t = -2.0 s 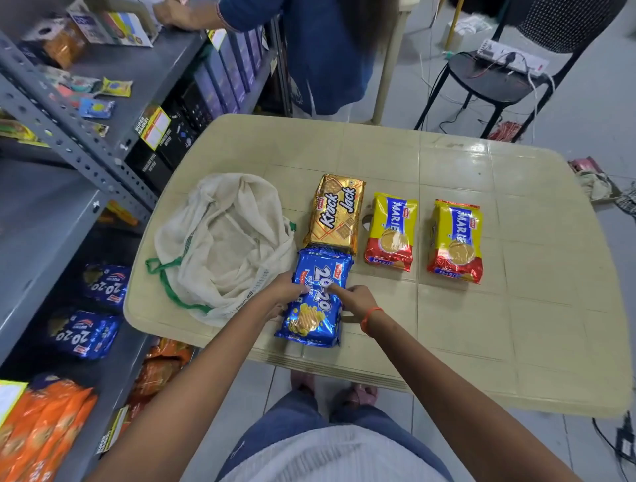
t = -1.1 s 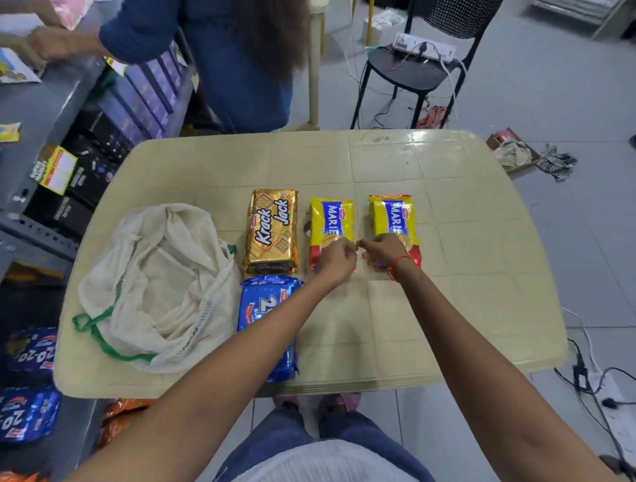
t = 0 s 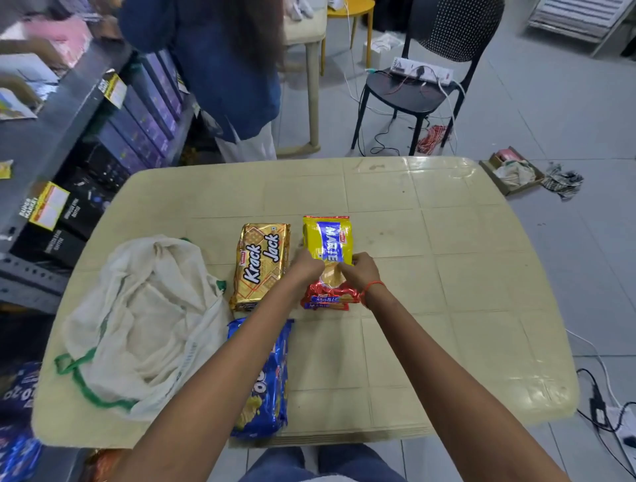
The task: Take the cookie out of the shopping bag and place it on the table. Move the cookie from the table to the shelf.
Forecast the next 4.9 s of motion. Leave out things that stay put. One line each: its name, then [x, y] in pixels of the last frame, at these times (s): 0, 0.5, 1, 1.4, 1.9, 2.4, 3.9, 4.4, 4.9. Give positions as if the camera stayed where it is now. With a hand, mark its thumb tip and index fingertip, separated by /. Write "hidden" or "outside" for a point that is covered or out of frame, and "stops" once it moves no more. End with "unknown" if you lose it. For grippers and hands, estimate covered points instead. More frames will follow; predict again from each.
blue 20-20 cookie packs: [264, 380] [264, 380] [240, 384] [243, 384] [258, 397] [38, 452] outside outside outside
left hand: [320, 264]/[329, 256] [289, 279]/[295, 279] [240, 332]/[230, 327] [253, 337]/[249, 337] [231, 384]/[230, 392] outside outside [55, 317]/[57, 315] [264, 242]/[243, 231]
right hand: [332, 264]/[340, 264] [348, 288]/[347, 292] [278, 352]/[278, 366] [256, 377]/[280, 392] [281, 365]/[289, 377] [52, 417]/[88, 415] outside [90, 288]/[113, 278] [262, 256]/[272, 254]

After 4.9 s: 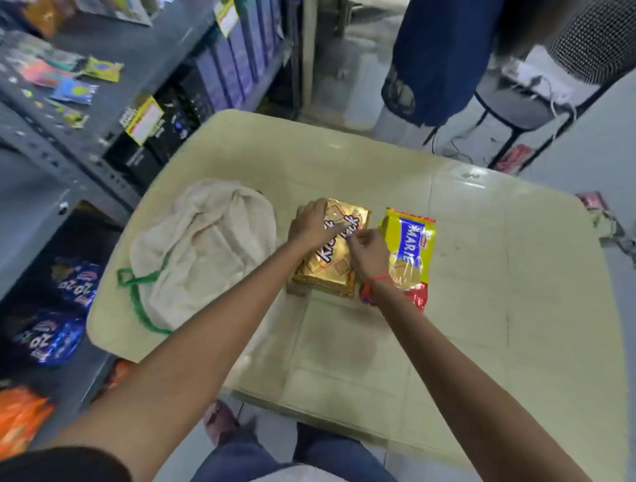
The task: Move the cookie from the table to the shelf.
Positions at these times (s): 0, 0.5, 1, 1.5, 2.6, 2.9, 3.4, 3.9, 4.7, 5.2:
gold Krackjack cookie packs: [332, 248] [332, 246] [307, 274] [305, 279] outside outside outside outside hidden hidden
left hand: [348, 224]/[326, 205] [361, 221]/[338, 219] [341, 248]/[328, 237] [281, 281]/[248, 279] outside outside unknown
right hand: [344, 238]/[352, 238] [338, 260]/[329, 277] [298, 286]/[291, 299] [306, 250]/[328, 227] outside outside outside outside [281, 220]/[322, 199] [417, 252]/[456, 269]

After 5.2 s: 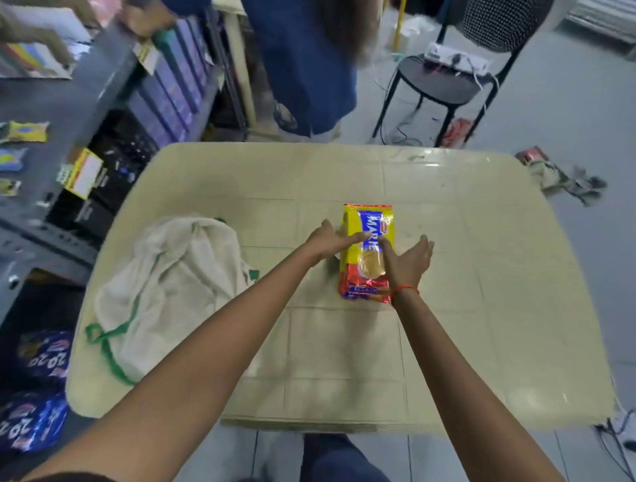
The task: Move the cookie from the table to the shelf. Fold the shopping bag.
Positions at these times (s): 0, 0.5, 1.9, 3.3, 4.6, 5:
yellow Marie biscuit pack: [368, 248] [360, 255] outside outside stops
yellow Marie biscuit pack: [362, 293] [364, 290] outside outside stops
white cloth bag with green handles: [169, 293] [169, 293] [169, 293] [202, 303] [230, 284] [226, 274]
left hand: [370, 232]/[332, 222] [390, 214]/[365, 224] outside [127, 307]/[125, 306] [122, 229]/[125, 235] [76, 236]/[75, 239]
right hand: [379, 239]/[419, 245] [386, 254]/[373, 266] outside [196, 310]/[213, 301] [282, 284]/[277, 299] [310, 265]/[312, 257]

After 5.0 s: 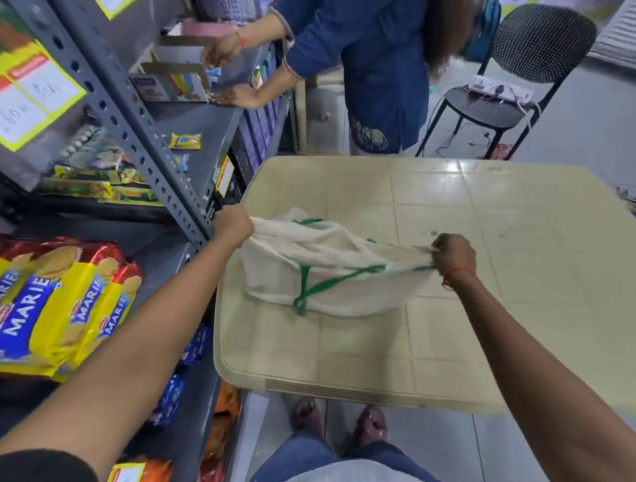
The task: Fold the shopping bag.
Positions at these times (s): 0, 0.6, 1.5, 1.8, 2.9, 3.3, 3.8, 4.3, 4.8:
white cloth bag with green handles: [333, 268] [351, 257] [359, 261] [355, 266] [348, 260] [355, 242] [359, 248] [355, 242] [349, 229]
left hand: [243, 222]/[237, 226] [282, 190]/[271, 196] [257, 192]/[260, 193] [252, 227]/[247, 222] [261, 202]/[254, 199] [231, 181]/[232, 184] [262, 156]/[259, 174] [267, 186]/[257, 170] [224, 162]/[221, 166]
right hand: [441, 251]/[438, 246] [430, 196]/[436, 195] [468, 186]/[471, 182] [474, 184]/[477, 179] [468, 191]/[470, 182] [482, 168]/[486, 158] [476, 168]/[476, 165] [468, 172]/[465, 166] [488, 158]/[489, 145]

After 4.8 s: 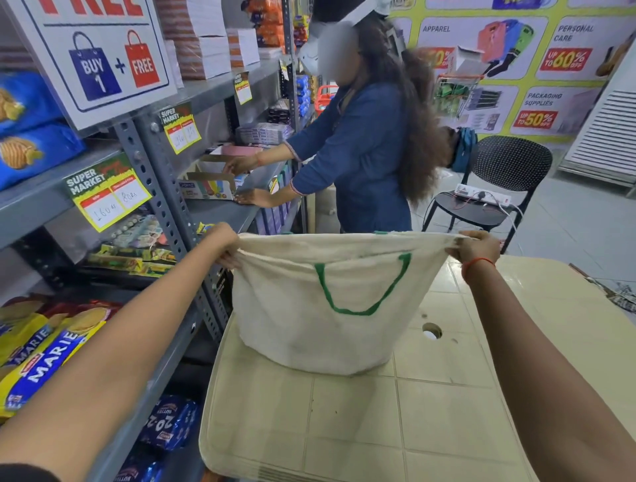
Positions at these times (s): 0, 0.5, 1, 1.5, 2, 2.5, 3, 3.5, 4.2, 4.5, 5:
white cloth bag with green handles: [333, 300] [324, 230] [340, 291] [339, 307] [339, 290] [340, 290] [333, 278] [335, 280] [344, 271] [331, 343] [331, 337]
left hand: [238, 244]/[235, 247] [251, 167]/[253, 170] [241, 274]/[241, 275] [276, 280]/[268, 276] [265, 242]/[261, 247] [272, 250]/[267, 252] [255, 237]/[242, 234] [238, 235]/[236, 233] [229, 285]/[229, 284] [225, 369]/[220, 370] [245, 320]/[239, 329]
right hand: [451, 247]/[451, 237] [436, 211]/[433, 211] [441, 257]/[441, 256] [423, 265]/[425, 264] [436, 247]/[432, 260] [435, 242]/[435, 255] [446, 223]/[445, 231] [445, 219]/[444, 230] [452, 264]/[449, 267] [451, 362]/[452, 370] [426, 302]/[420, 302]

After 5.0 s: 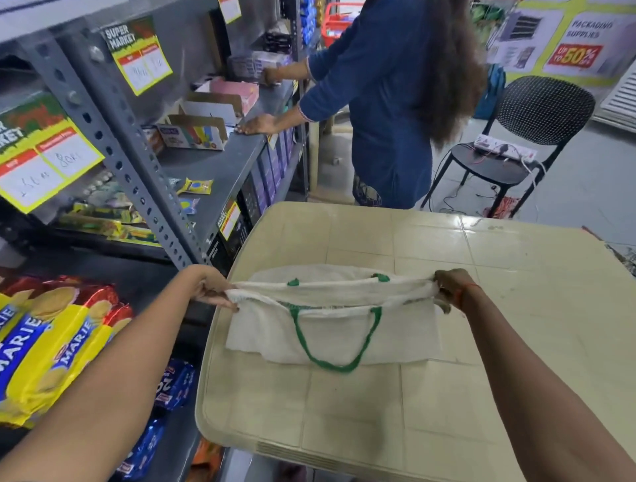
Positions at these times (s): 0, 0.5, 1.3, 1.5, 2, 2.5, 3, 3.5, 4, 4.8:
white cloth bag with green handles: [333, 316] [330, 304] [339, 362] [338, 329] [334, 331] [327, 315] [331, 330] [333, 331] [333, 336] [334, 337]
left hand: [239, 296]/[233, 303] [306, 339]/[292, 319] [285, 358]/[284, 353] [285, 300]/[285, 301] [314, 362]/[304, 321] [240, 334]/[265, 300] [252, 344]/[238, 330] [230, 332]/[225, 340] [288, 334]/[284, 317] [297, 334]/[278, 305]
right hand: [440, 282]/[434, 281] [354, 334]/[363, 307] [388, 367]/[397, 366] [392, 307]/[393, 302] [326, 357]/[338, 317] [397, 335]/[386, 314] [385, 356]/[390, 328] [437, 327]/[440, 333] [371, 327]/[380, 310] [383, 324]/[400, 306]

